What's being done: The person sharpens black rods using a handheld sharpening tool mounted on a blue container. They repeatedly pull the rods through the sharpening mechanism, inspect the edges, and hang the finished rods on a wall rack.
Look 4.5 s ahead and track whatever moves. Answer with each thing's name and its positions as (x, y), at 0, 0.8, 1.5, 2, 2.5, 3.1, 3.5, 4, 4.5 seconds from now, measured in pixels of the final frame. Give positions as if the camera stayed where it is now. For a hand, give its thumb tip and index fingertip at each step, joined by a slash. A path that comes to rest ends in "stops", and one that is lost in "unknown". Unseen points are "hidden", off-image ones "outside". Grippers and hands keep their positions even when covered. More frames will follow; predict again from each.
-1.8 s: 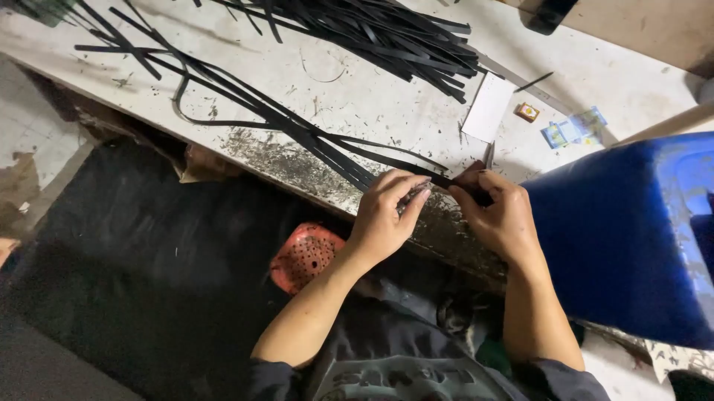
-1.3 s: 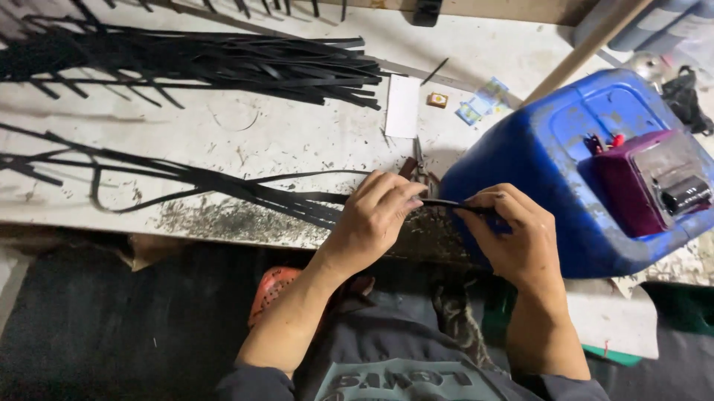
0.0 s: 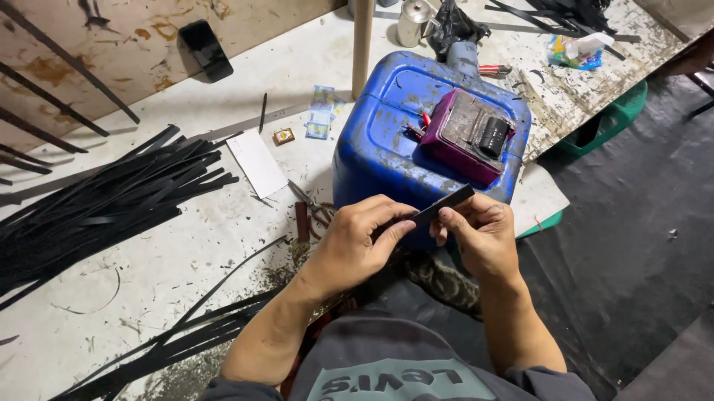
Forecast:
long flat black strip: (430, 212) (440, 299) (483, 307) (484, 210) (474, 178) (489, 122) (496, 92) (496, 99) (483, 102)
left hand: (412, 218)/(419, 212) (456, 222)/(456, 215) (471, 231)/(467, 224) (407, 181)/(407, 172) (465, 175)/(486, 154) (405, 93)/(413, 87) (432, 58)/(432, 58) (475, 85)/(483, 77) (466, 87)/(468, 86)
right hand: (441, 212)/(441, 214) (445, 233)/(445, 235) (475, 246)/(461, 232) (513, 241)/(500, 221) (489, 199)/(477, 184) (550, 159)/(535, 158) (559, 137)/(554, 129) (521, 118)/(523, 112) (506, 116)/(499, 111)

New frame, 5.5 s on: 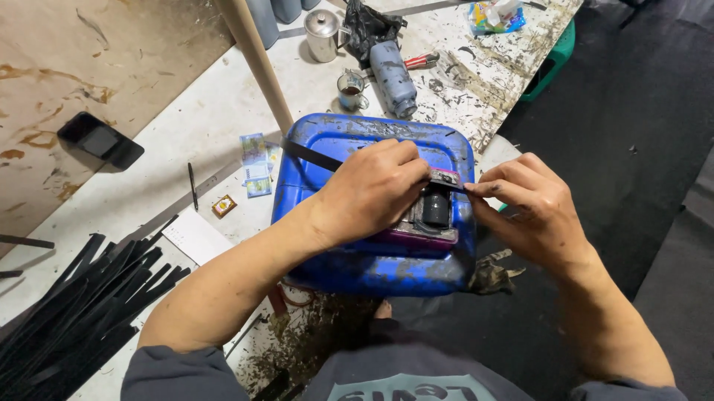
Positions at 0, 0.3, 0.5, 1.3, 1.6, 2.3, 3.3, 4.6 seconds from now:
long flat black strip: (318, 159) (320, 159) (321, 154) (323, 153) (322, 152) (322, 154) (319, 165) (438, 187)
right hand: (467, 193)/(473, 196) (453, 183)/(454, 186) (467, 187)/(471, 191) (477, 191)/(481, 192) (467, 183)/(467, 192) (490, 193)/(496, 198) (487, 191)/(499, 195) (457, 191)/(464, 188)

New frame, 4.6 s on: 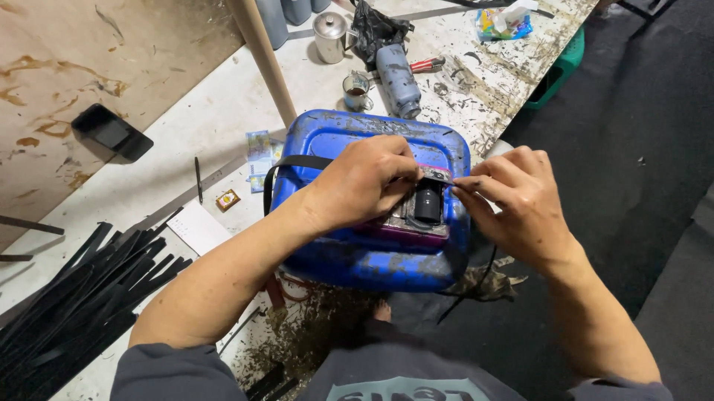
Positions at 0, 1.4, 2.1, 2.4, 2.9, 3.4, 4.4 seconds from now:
long flat black strip: (433, 183) (443, 188) (438, 193) (444, 197) (446, 199) (447, 202) (448, 207)
left hand: (412, 183)/(411, 186) (411, 187)/(411, 190) (415, 195)/(415, 195) (411, 194)/(411, 195) (410, 197)/(412, 198) (411, 200)/(412, 201) (409, 204)/(414, 205)
right hand: (452, 188)/(459, 185) (466, 195)/(476, 195) (450, 199)/(461, 198) (465, 203)/(475, 204) (470, 209)/(481, 209) (464, 213)/(475, 211) (462, 210)/(470, 211)

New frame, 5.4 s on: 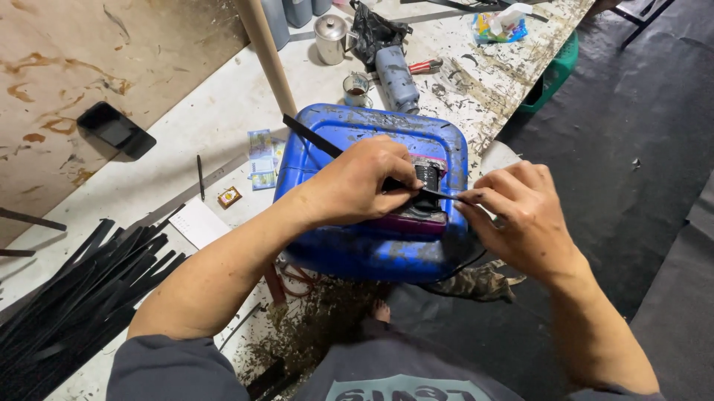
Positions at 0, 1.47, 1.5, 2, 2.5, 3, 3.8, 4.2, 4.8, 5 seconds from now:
long flat black strip: (446, 196) (450, 200) (446, 199) (441, 199) (444, 200) (472, 202) (504, 208) (511, 210) (520, 213) (522, 216)
left hand: (412, 194)/(413, 195) (409, 195)/(414, 198) (410, 195)/(416, 198) (409, 197)/(415, 197) (411, 200)/(415, 198) (408, 197)/(412, 199) (401, 195)/(442, 199) (405, 195)/(449, 195) (408, 184)/(458, 187) (406, 179)/(446, 147)
right hand: (455, 203)/(466, 201) (459, 200)/(466, 202) (455, 198)/(459, 201) (451, 195)/(455, 200) (456, 196)/(460, 201) (482, 201)/(494, 203) (510, 205)/(520, 211) (515, 206)/(528, 214) (522, 209)/(533, 216) (523, 214)/(535, 220)

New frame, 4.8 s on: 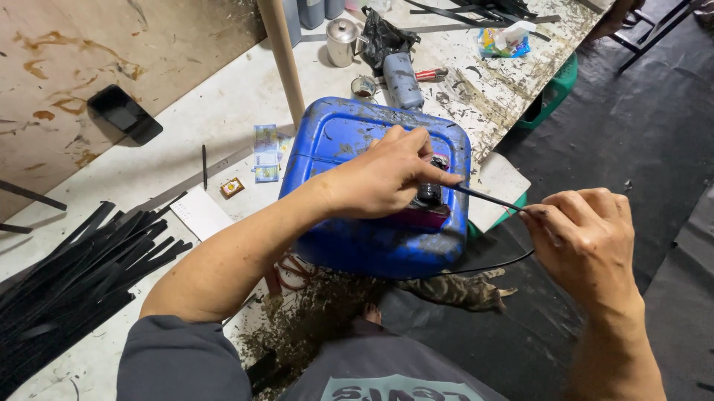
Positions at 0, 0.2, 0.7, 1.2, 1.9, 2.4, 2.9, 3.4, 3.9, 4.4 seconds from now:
long flat black strip: (521, 209) (523, 213) (533, 229) (521, 259) (495, 387) outside outside outside outside outside
left hand: (416, 177)/(463, 183) (415, 170)/(455, 141) (437, 200)/(428, 209) (480, 254)/(468, 292) outside outside outside outside outside outside
right hand: (523, 207)/(533, 214) (524, 212)/(535, 218) (532, 227)/(545, 235) (518, 253)/(536, 263) (486, 367)/(506, 364) outside outside outside outside outside

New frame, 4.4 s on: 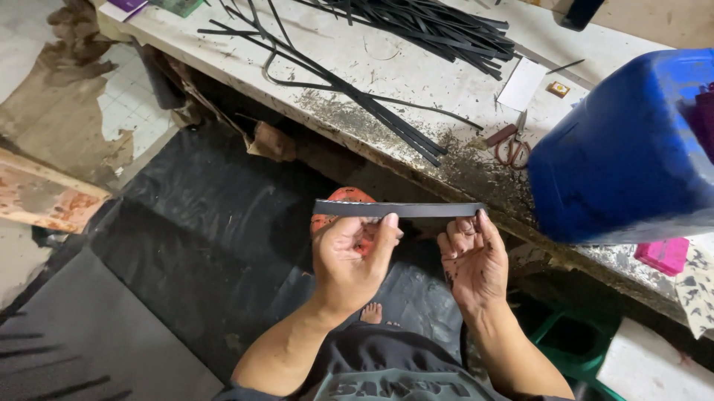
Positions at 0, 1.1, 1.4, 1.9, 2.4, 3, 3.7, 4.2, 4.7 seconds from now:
long flat black strip: (463, 209) (463, 228) (432, 216) (389, 171) (340, 66) outside outside outside outside
left hand: (391, 219)/(392, 229) (301, 261)/(307, 274) (268, 261)/(278, 268) (224, 250)/(241, 260) (201, 207)/(214, 210) (192, 153)/(213, 159) (134, 96)/(153, 105) unknown
right hand: (482, 213)/(476, 225) (486, 223)/(486, 230) (459, 209)/(464, 224) (410, 173)/(445, 204) (348, 80)/(389, 96) outside outside outside outside

